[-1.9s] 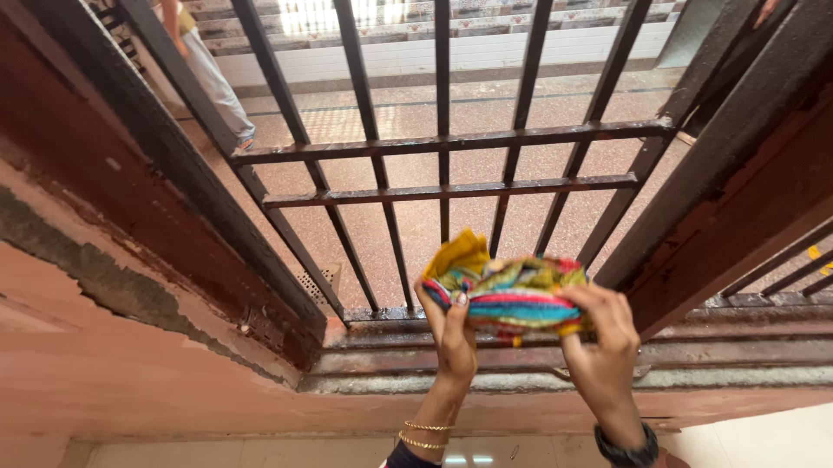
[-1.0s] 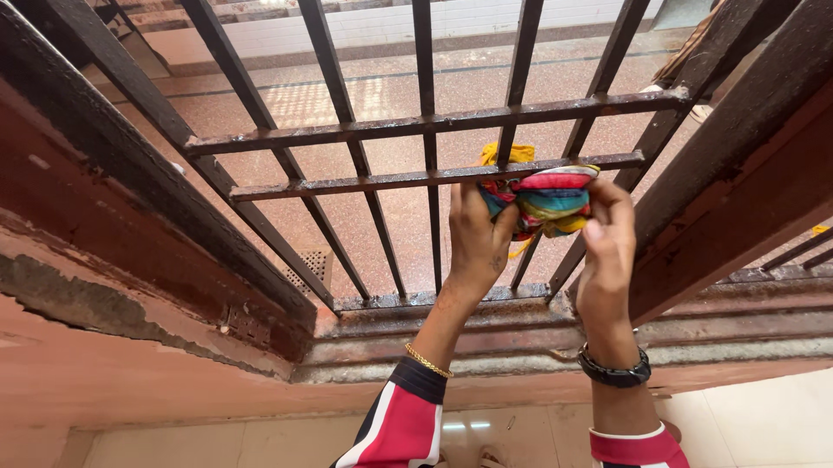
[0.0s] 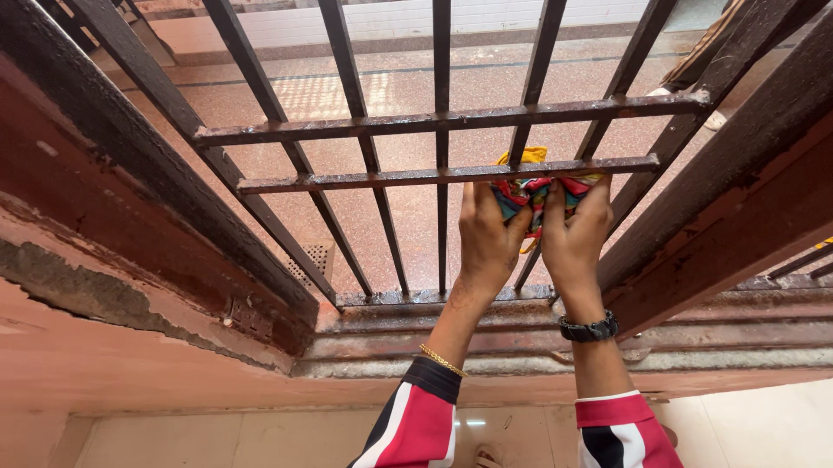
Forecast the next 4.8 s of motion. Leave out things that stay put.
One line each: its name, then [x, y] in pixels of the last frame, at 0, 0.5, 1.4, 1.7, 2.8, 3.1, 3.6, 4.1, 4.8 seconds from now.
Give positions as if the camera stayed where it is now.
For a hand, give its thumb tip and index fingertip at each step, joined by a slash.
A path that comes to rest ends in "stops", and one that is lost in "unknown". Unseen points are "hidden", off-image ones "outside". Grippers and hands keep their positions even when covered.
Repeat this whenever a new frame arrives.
multicolored cloth: [540, 195] [536, 198] [529, 209] [528, 216] [514, 249] [511, 253] [493, 296] [528, 238] [527, 209]
left hand: [529, 206]/[500, 171] [527, 211]/[499, 179] [519, 224]/[486, 185] [518, 230]/[486, 190] [506, 265]/[477, 231] [503, 271]/[474, 240] [492, 310]/[468, 282] [516, 257]/[464, 226] [523, 231]/[490, 193]
right hand: [556, 183]/[574, 172] [551, 192]/[570, 180] [542, 205]/[567, 186] [540, 210]/[566, 192] [526, 246]/[545, 233] [522, 252]/[545, 236] [508, 297]/[531, 279] [561, 247]/[602, 227] [544, 213]/[587, 187]

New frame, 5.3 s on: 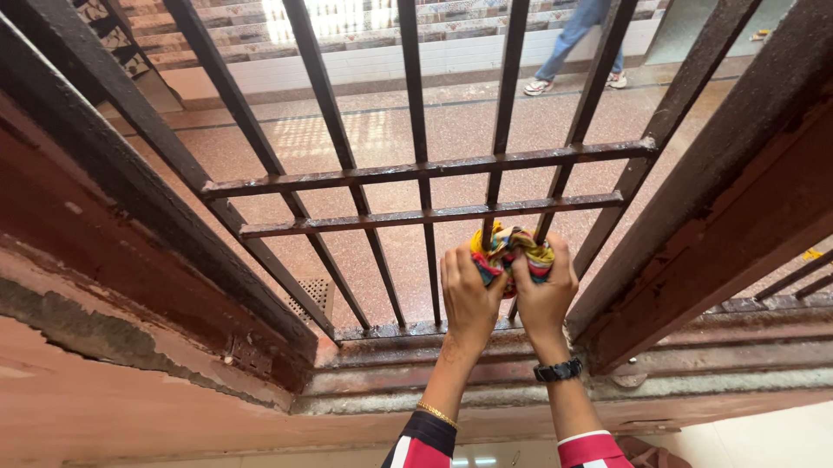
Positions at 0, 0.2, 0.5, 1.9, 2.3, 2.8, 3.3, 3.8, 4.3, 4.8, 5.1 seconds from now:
multicolored cloth: [510, 254] [502, 273] [496, 301] [509, 247] [503, 275] [492, 310] [494, 323] [508, 238] [505, 262] [502, 270] [499, 273]
left hand: [507, 270]/[474, 249] [497, 289]/[468, 264] [490, 315]/[464, 289] [499, 262]/[466, 235] [496, 290]/[463, 262] [487, 320]/[463, 296] [486, 334]/[463, 309] [497, 258]/[462, 221] [501, 278]/[469, 251] [497, 281]/[468, 256] [492, 287]/[463, 259]
right hand: [519, 249]/[540, 235] [512, 271]/[530, 255] [505, 299]/[526, 282] [523, 243]/[550, 222] [514, 276]/[538, 257] [505, 312]/[523, 294] [508, 321]/[524, 305] [524, 231]/[554, 207] [519, 262]/[544, 241] [514, 271]/[536, 253] [511, 275]/[533, 256]

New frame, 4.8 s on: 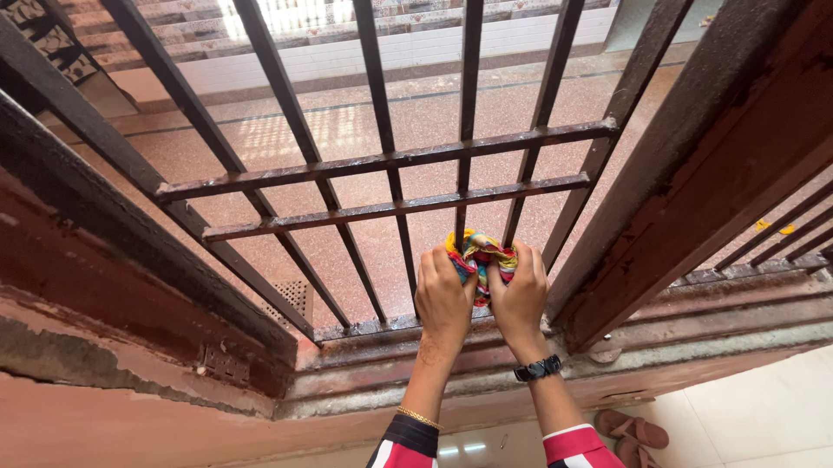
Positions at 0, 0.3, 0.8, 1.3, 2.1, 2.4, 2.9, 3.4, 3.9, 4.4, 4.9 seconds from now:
multicolored cloth: [480, 260] [477, 264] [480, 266] [482, 256] [478, 266] [481, 270] [474, 284] [471, 305] [475, 298] [482, 239] [472, 273]
left hand: [475, 272]/[445, 248] [471, 278]/[440, 251] [475, 276]/[444, 253] [475, 268]/[447, 242] [474, 280]/[445, 254] [475, 280]/[445, 255] [472, 295]/[443, 272] [467, 314]/[442, 291] [464, 315]/[434, 285] [472, 252]/[436, 224] [464, 284]/[437, 262]
right hand: [492, 261]/[512, 242] [489, 265]/[509, 245] [492, 265]/[512, 246] [494, 255]/[513, 239] [492, 265]/[512, 250] [492, 268]/[511, 253] [487, 286]/[505, 269] [482, 305]/[497, 290] [491, 297]/[516, 280] [491, 233]/[518, 224] [483, 272]/[501, 268]

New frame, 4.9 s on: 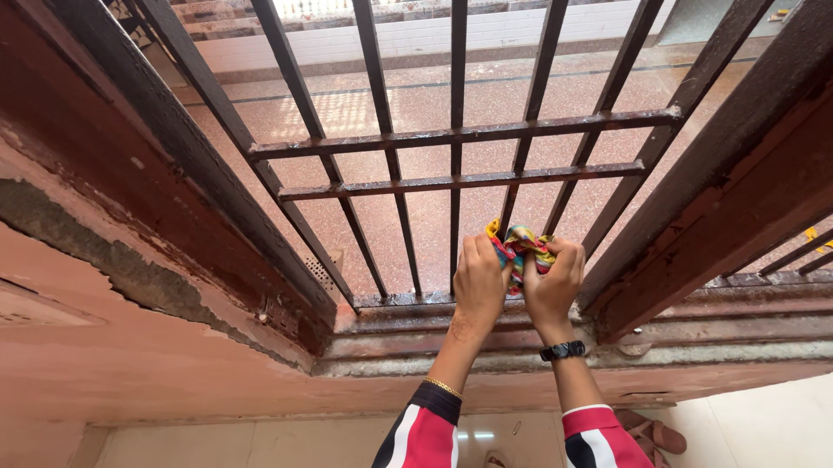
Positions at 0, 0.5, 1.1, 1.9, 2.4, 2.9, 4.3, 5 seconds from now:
multicolored cloth: [521, 251] [513, 277] [512, 297] [510, 269] [505, 202] [492, 215] [479, 282] [492, 200]
left hand: [511, 261]/[487, 238] [506, 285]/[485, 265] [500, 303]/[480, 284] [496, 280]/[472, 252] [483, 215]/[447, 183] [484, 227]/[446, 196] [471, 287]/[452, 260] [484, 211]/[439, 181]
right hand: [531, 251]/[550, 247] [525, 279]/[538, 273] [517, 298]/[528, 290] [534, 269]/[542, 256] [529, 183]/[554, 172] [501, 205]/[530, 188] [493, 278]/[505, 263] [510, 189]/[542, 176]

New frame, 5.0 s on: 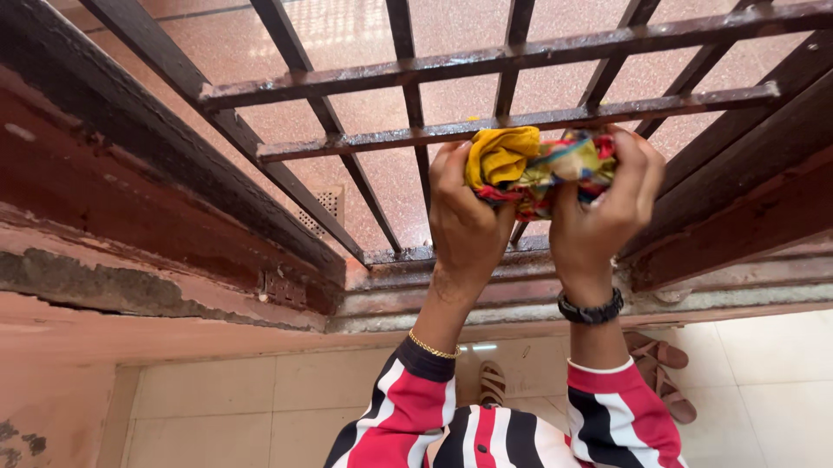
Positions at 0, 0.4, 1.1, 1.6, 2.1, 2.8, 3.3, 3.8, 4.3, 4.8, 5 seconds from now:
multicolored cloth: [539, 169] [539, 163] [513, 205] [503, 237] [506, 250] [542, 173] [526, 192] [511, 230] [501, 248] [522, 243] [556, 191]
left hand: [523, 182]/[467, 148] [522, 184]/[478, 148] [504, 221]/[471, 189] [496, 248]/[470, 218] [495, 262]/[469, 233] [524, 188]/[477, 149] [516, 207]/[474, 170] [502, 238]/[471, 210] [495, 254]/[468, 230] [507, 259]/[469, 230] [528, 202]/[467, 176]
right hand: [564, 153]/[612, 134] [560, 146]/[604, 128] [529, 200]/[556, 177] [519, 233]/[536, 212] [525, 247]/[539, 227] [547, 149]/[599, 147] [531, 188]/[572, 161] [517, 224]/[548, 202] [512, 243]/[533, 224] [536, 242]/[576, 223] [565, 192]/[655, 178]

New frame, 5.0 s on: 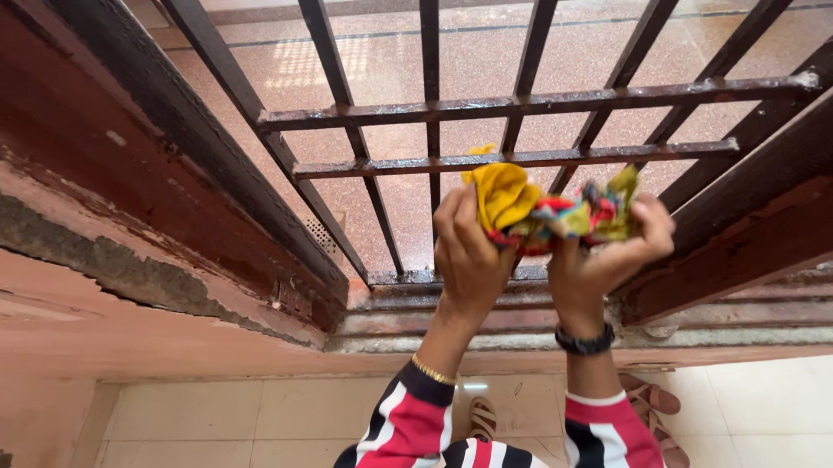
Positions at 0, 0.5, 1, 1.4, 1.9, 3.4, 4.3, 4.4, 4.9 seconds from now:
multicolored cloth: [549, 209] [529, 198] [513, 226] [503, 258] [496, 276] [537, 178] [538, 198] [535, 199] [526, 209]
left hand: [525, 218]/[473, 191] [519, 211]/[477, 183] [507, 245]/[471, 214] [491, 274]/[468, 243] [484, 290]/[466, 265] [525, 190]/[492, 166] [525, 198]/[500, 181] [524, 201]/[499, 184] [516, 217]/[495, 198]
right hand: [557, 210]/[634, 203] [547, 196]/[583, 173] [527, 224]/[559, 207] [512, 259]/[538, 242] [514, 274]/[527, 252] [540, 175]/[564, 159] [533, 192]/[549, 188] [532, 194]/[548, 190] [523, 207]/[538, 203]

